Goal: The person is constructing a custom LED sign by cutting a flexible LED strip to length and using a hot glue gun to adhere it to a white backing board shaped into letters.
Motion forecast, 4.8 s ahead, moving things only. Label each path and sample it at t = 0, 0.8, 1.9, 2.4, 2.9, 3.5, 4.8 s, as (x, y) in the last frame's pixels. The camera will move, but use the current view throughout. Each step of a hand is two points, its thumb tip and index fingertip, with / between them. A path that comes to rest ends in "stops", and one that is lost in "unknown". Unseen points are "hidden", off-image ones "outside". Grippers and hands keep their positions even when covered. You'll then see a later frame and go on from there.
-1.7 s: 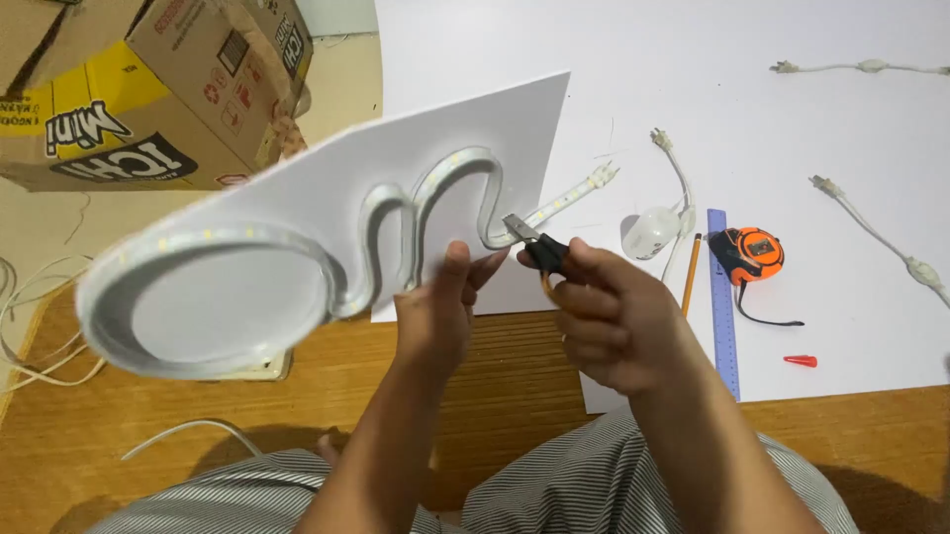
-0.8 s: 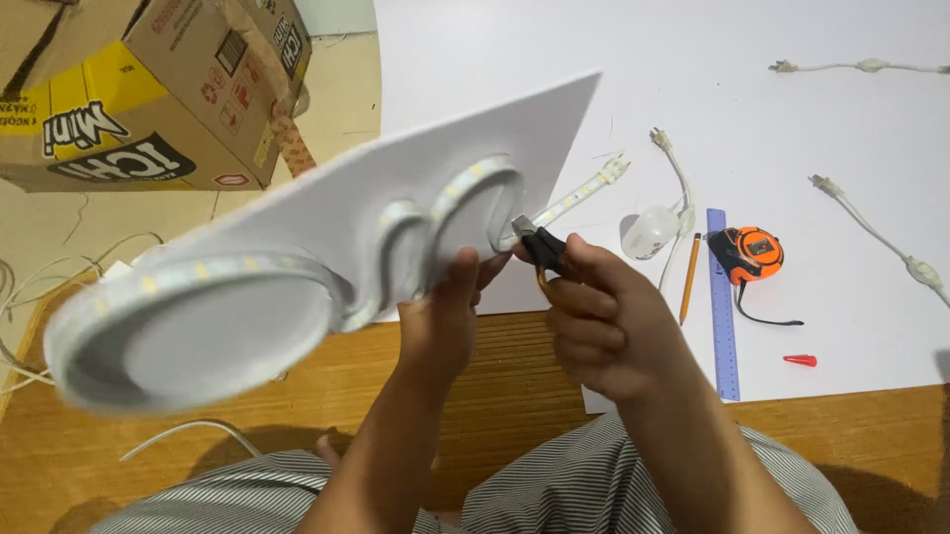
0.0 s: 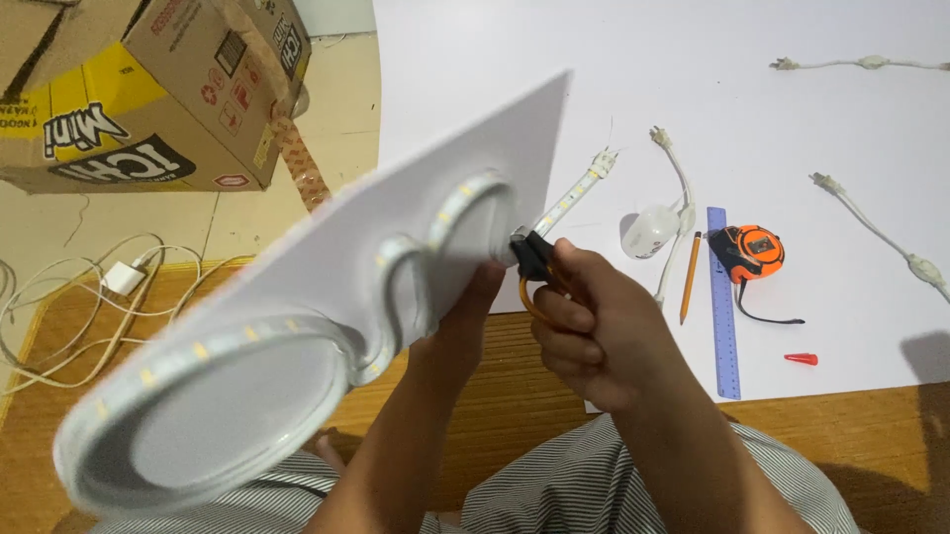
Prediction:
white sign board with LED strip lettering: (344, 297) (235, 259) (365, 230) (356, 209) (343, 201) (337, 234) (330, 238)
scissors with black and orange handles: (533, 257) (528, 258) (580, 267) stops
left hand: (491, 273)/(477, 254) (387, 214)/(418, 241) (487, 263)/(499, 262) (471, 261)/(470, 240) (464, 258)/(460, 234) (484, 267)/(460, 236) (489, 260)/(462, 226)
right hand: (572, 245)/(521, 265) (569, 258)/(516, 269) (589, 244)/(611, 240) (572, 238)/(572, 226) (545, 260)/(538, 252) (540, 258)/(535, 251) (535, 251)/(526, 244)

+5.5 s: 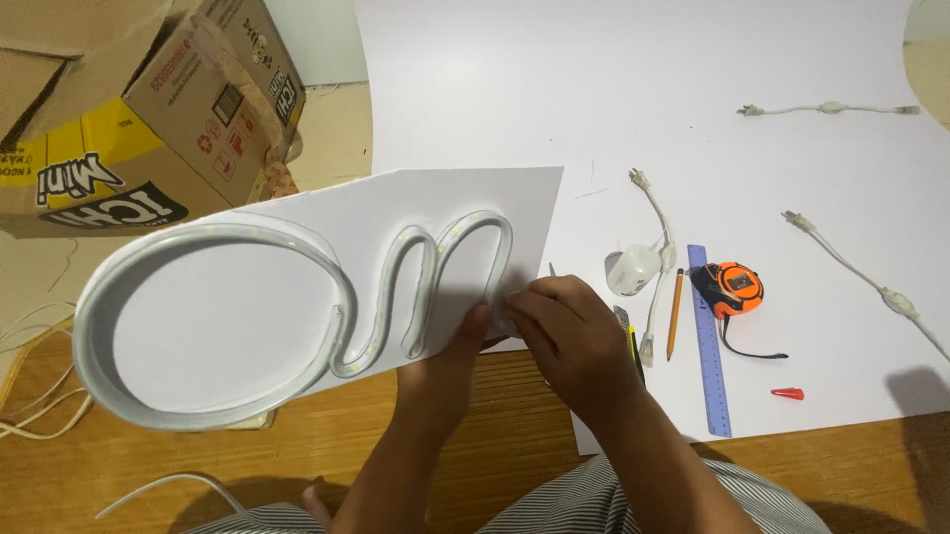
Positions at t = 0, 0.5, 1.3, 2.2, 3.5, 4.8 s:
white sign board with LED strip lettering: (335, 286) (324, 283) (335, 263) (313, 256) (262, 263) (282, 273)
scissors with black and orange handles: hidden hidden hidden hidden (546, 287) (518, 305)
left hand: (483, 314)/(466, 285) (480, 301)/(461, 276) (482, 304)/(456, 274) (432, 277)/(418, 263) (408, 269)/(384, 243) (445, 277)/(421, 279)
right hand: (512, 305)/(509, 301) (518, 297)/(513, 290) (524, 300)/(519, 288) (574, 351)/(611, 351) (592, 259)/(575, 299) (535, 315)/(533, 303)

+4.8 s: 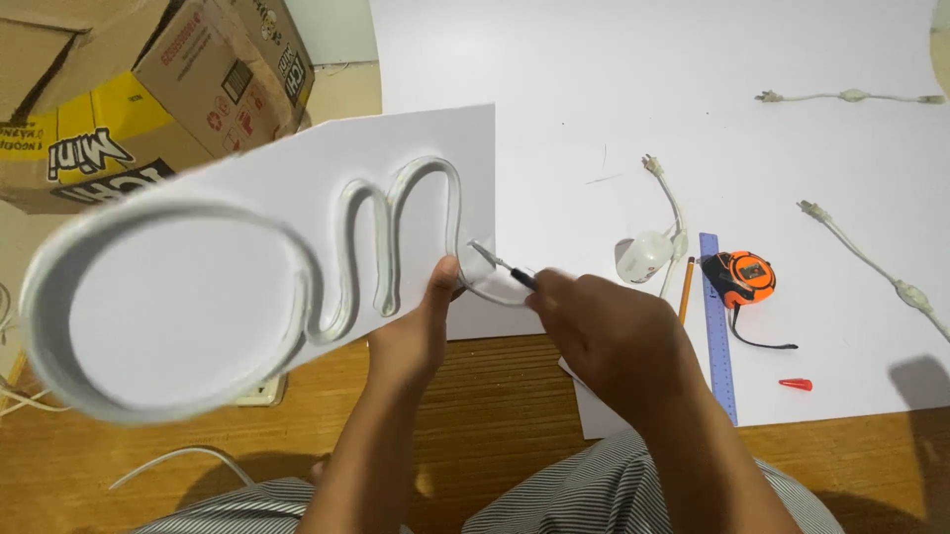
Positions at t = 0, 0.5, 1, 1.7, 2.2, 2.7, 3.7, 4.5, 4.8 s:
white sign board with LED strip lettering: (285, 252) (286, 247) (304, 258) (293, 259) (303, 258) (314, 214) (308, 231) (309, 243) (353, 238)
scissors with black and orange handles: (520, 276) (536, 274) (526, 273) (531, 266) (530, 277) (514, 288) (520, 268) (560, 305) (553, 320)
left hand: (448, 257)/(425, 261) (458, 267)/(431, 263) (463, 277)/(452, 274) (454, 279)/(439, 283) (455, 290)/(429, 286) (456, 283)/(446, 283) (462, 269)/(450, 276) (418, 274)/(405, 252) (461, 290)/(456, 266)
right hand: (539, 294)/(537, 282) (563, 273)/(545, 278) (543, 274)/(537, 274) (542, 288)/(539, 275) (539, 303)/(524, 284) (527, 320)/(519, 302) (532, 295)/(527, 282) (575, 366)/(577, 330) (584, 253)/(584, 244)

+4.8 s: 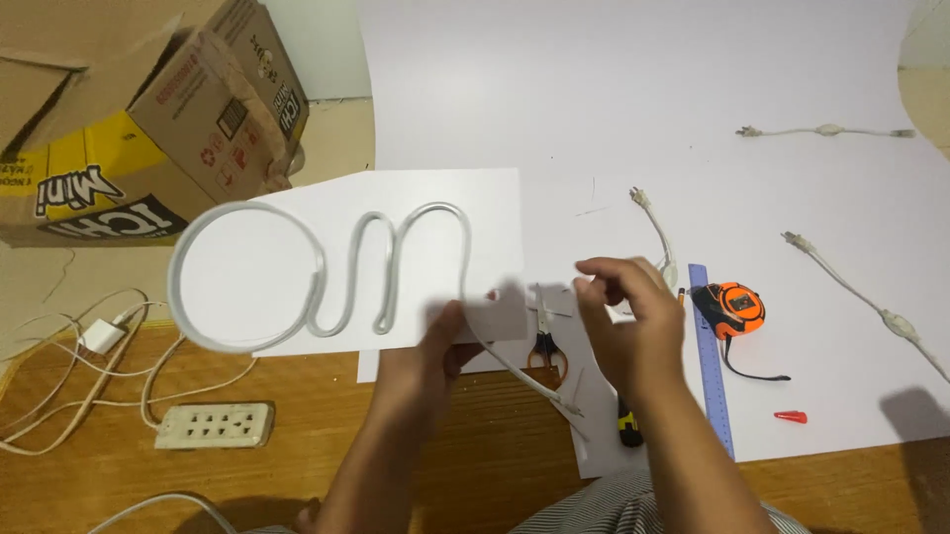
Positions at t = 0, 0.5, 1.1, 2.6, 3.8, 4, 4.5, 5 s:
white sign board with LED strip lettering: (349, 264) (376, 270) (378, 276) (343, 261) (390, 276) (385, 275) (394, 282) (393, 260)
left hand: (457, 316)/(452, 290) (498, 325)/(474, 294) (501, 320)/(479, 298) (444, 300)/(455, 294) (511, 333)/(491, 297) (506, 334)/(483, 303) (514, 336)/(476, 318) (482, 320)/(490, 300)
right hand: (578, 279)/(578, 270) (520, 306)/(518, 305) (525, 310)/(529, 320) (535, 303)/(536, 306) (544, 322)/(542, 287) (544, 323)/(539, 280) (545, 323)/(549, 282) (562, 320)/(539, 272)

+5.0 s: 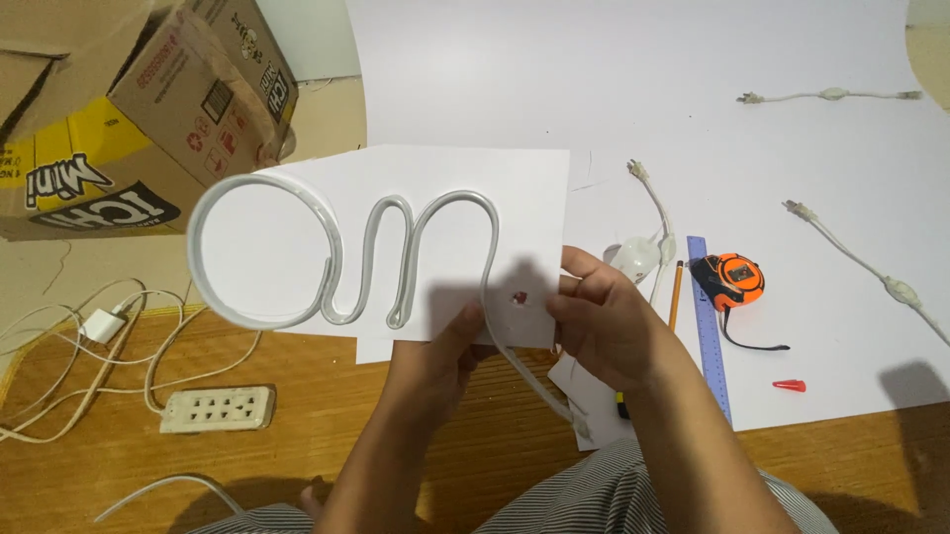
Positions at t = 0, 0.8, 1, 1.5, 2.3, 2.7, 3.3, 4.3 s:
white sign board with LED strip lettering: (383, 248) (353, 261) (340, 254) (366, 250) (318, 298) (322, 293) (323, 308) (356, 309)
left hand: (475, 306)/(483, 287) (486, 313)/(471, 281) (478, 313)/(460, 281) (479, 299)/(470, 271) (440, 294)/(427, 260) (463, 309)/(454, 283) (475, 299)/(455, 280) (482, 313)/(481, 303)
right hand: (556, 304)/(533, 256) (529, 288)/(525, 289) (541, 288)/(518, 281) (545, 269)/(529, 300) (555, 265)/(538, 261) (562, 260)/(563, 261) (512, 284)/(506, 272) (510, 292)/(512, 287)

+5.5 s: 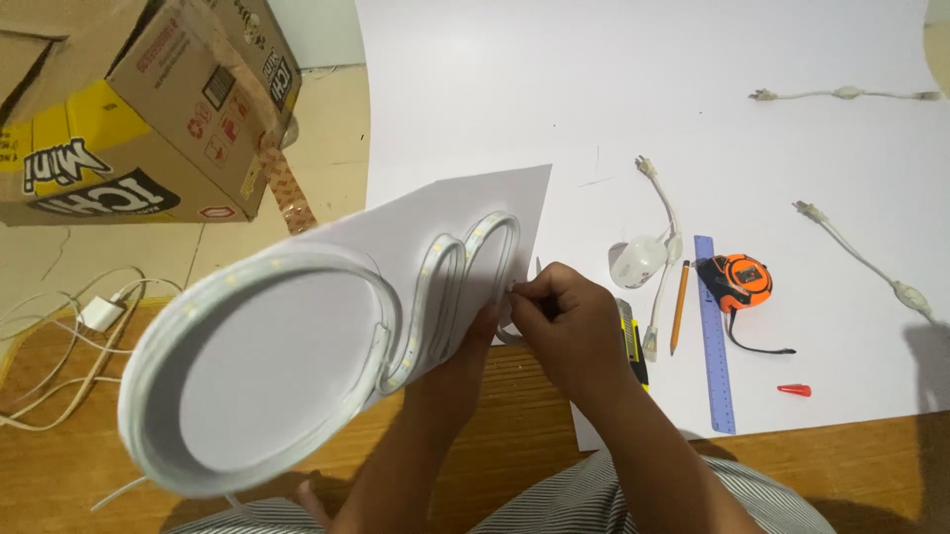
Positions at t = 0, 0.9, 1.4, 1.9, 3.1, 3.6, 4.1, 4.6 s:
white sign board with LED strip lettering: (368, 314) (341, 299) (358, 276) (317, 262) (388, 238) (428, 242) (414, 237) (370, 292)
left hand: (494, 315)/(484, 292) (481, 310)/(480, 297) (488, 320)/(486, 306) (466, 298)/(445, 270) (471, 298)/(481, 271) (502, 313)/(500, 299) (509, 306)/(499, 284) (499, 306)/(494, 286)
right hand: (512, 300)/(521, 312) (510, 295)/(519, 301) (513, 297)/(528, 312) (518, 290)/(524, 298) (551, 280)/(554, 306) (586, 297)/(561, 285) (592, 281)/(578, 227) (530, 282)/(536, 297)

